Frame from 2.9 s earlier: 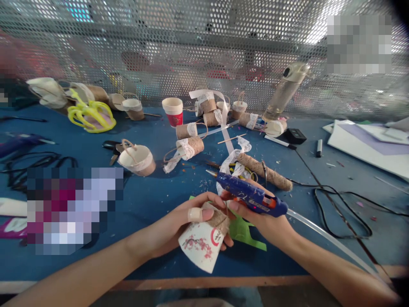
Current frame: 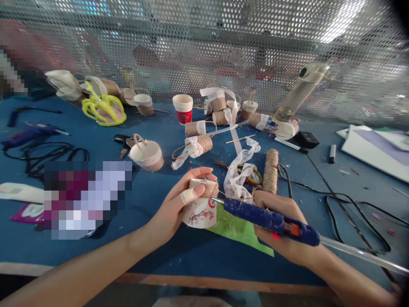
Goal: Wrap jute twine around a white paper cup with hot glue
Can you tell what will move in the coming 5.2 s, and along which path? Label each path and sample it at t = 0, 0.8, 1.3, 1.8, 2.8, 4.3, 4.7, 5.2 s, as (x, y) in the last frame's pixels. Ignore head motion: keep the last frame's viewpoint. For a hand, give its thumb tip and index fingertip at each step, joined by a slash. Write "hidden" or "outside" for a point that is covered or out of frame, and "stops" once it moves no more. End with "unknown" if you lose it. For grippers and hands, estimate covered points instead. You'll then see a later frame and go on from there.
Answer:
white paper cup wrapped with twine: (201, 204) (199, 203) (200, 204) (201, 205) (200, 205) (213, 218) (213, 215) (215, 215)
blue hot glue gun: (270, 221) (270, 219) (270, 219) (269, 220) (270, 221) (266, 206) (273, 208) (270, 200)
left hand: (203, 185)/(210, 172) (200, 184)/(207, 170) (199, 182)/(208, 171) (199, 180)/(207, 169) (200, 180)/(206, 169) (216, 195)/(219, 184) (213, 194)/(217, 185) (213, 196)/(219, 190)
right hand: (257, 224)/(273, 226) (258, 222)/(273, 225) (259, 222)/(274, 224) (257, 222)/(272, 225) (258, 223)/(274, 226) (242, 211)/(247, 203) (244, 212)/(249, 209) (239, 208)/(247, 206)

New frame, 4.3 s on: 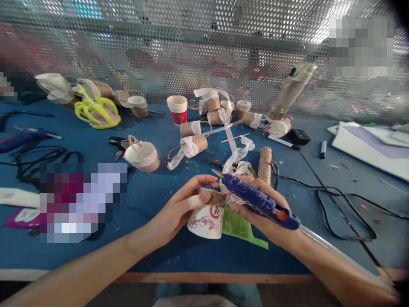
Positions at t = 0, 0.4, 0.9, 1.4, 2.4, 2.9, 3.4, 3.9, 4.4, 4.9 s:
blue hot glue gun: (258, 200) (265, 203) (262, 195) (260, 192) (256, 189) stops
left hand: (210, 193)/(214, 182) (208, 191)/(212, 183) (208, 193)/(214, 187) (209, 195)/(212, 196) (208, 196)/(210, 196) (207, 198)/(209, 197) (209, 200)/(211, 200) (207, 192)/(217, 195) (208, 188)/(215, 191) (205, 183)/(218, 191)
right hand: (236, 207)/(241, 199) (238, 208)/(243, 205) (234, 205)/(240, 202) (233, 205)/(239, 202) (231, 204)/(237, 201) (231, 205)/(237, 202) (232, 205)/(238, 203) (231, 206)/(237, 201) (232, 199)/(234, 195) (232, 204)/(233, 195)

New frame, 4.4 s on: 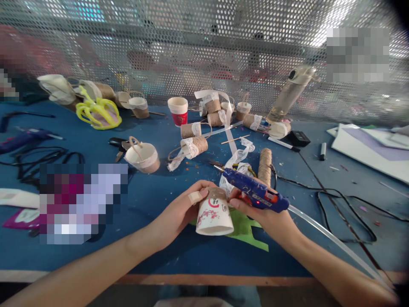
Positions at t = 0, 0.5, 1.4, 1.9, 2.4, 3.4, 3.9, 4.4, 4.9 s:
white paper cup wrapped with twine: (214, 212) (211, 213) (209, 215) (208, 216) (206, 211) (196, 190) (199, 195) (200, 197) (197, 197)
blue hot glue gun: (255, 189) (254, 192) (251, 189) (256, 189) (260, 189) (267, 205) (263, 208) (262, 211) (262, 214)
left hand: (209, 190)/(216, 192) (206, 184)/(218, 192) (211, 188)/(220, 197) (209, 189)/(220, 193) (203, 185)/(214, 194) (190, 170)/(205, 177) (192, 174)/(210, 179) (194, 175)/(205, 175) (191, 176)/(203, 171)
right hand: (232, 201)/(235, 197) (232, 206)/(234, 196) (236, 196)/(244, 196) (238, 192)/(243, 192) (238, 195)/(250, 197) (244, 209)/(255, 212) (246, 212)/(257, 214) (247, 214)/(263, 217) (249, 214)/(265, 218)

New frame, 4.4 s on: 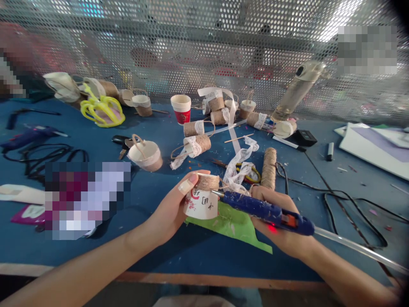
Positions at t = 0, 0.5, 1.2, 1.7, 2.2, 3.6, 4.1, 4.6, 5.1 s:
white paper cup wrapped with twine: (203, 196) (199, 197) (198, 197) (200, 198) (201, 196) (200, 197) (211, 210) (213, 208) (212, 206)
blue hot glue gun: (267, 212) (267, 215) (267, 216) (268, 217) (267, 216) (263, 211) (268, 201) (268, 203) (267, 195)
left hand: (197, 174)/(208, 174) (194, 174)/(206, 170) (194, 175)/(207, 174) (195, 174)/(209, 175) (192, 173)/(205, 169) (194, 175)/(205, 176) (204, 185)/(215, 186) stops
right hand: (251, 215)/(267, 219) (253, 214)/(270, 220) (254, 215)/(271, 220) (254, 217)/(272, 222) (254, 215)/(271, 220) (254, 214)/(270, 217) (238, 209)/(244, 193) (240, 203)/(244, 203) (238, 202)/(244, 202)

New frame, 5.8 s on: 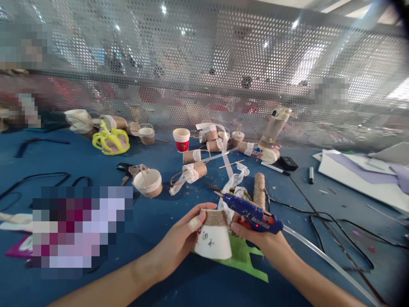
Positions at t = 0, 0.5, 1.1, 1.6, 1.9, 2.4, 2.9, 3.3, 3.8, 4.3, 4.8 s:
white paper cup wrapped with twine: (214, 235) (216, 236) (212, 236) (204, 236) (196, 238) (206, 253) (200, 286) (189, 226) (202, 224) stops
blue hot glue gun: (252, 212) (251, 213) (249, 216) (251, 211) (254, 204) (261, 197) (249, 203) (259, 200) (261, 230) (261, 237) (259, 239)
left hand: (206, 211)/(214, 210) (207, 214)/(217, 209) (208, 215)/(216, 211) (196, 207)/(214, 206) (192, 204)/(214, 206) (208, 219)/(221, 231) (197, 272)/(241, 270) (181, 195)/(202, 182) (193, 200)/(200, 189) (195, 199)/(199, 189) (194, 204)/(197, 189)
right hand: (231, 224)/(237, 225) (232, 225)/(236, 222) (227, 226)/(236, 226) (234, 216)/(239, 216) (238, 210)/(242, 210) (245, 201)/(249, 199) (237, 209)/(241, 209) (244, 201)/(246, 198) (245, 231)/(259, 238) (248, 237)/(263, 238) (252, 241)/(265, 240)

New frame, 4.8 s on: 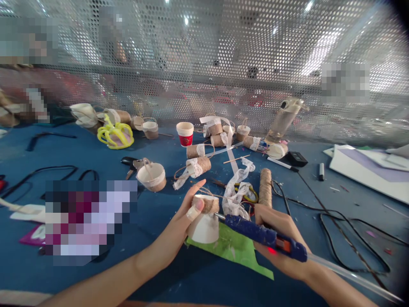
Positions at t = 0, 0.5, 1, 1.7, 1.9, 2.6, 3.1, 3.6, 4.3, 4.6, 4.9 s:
left hand: (197, 198)/(201, 183) (199, 199)/(201, 183) (196, 198)/(199, 183) (204, 201)/(200, 182) (201, 200)/(200, 184) (198, 197)/(208, 195) (199, 195)/(208, 193) stops

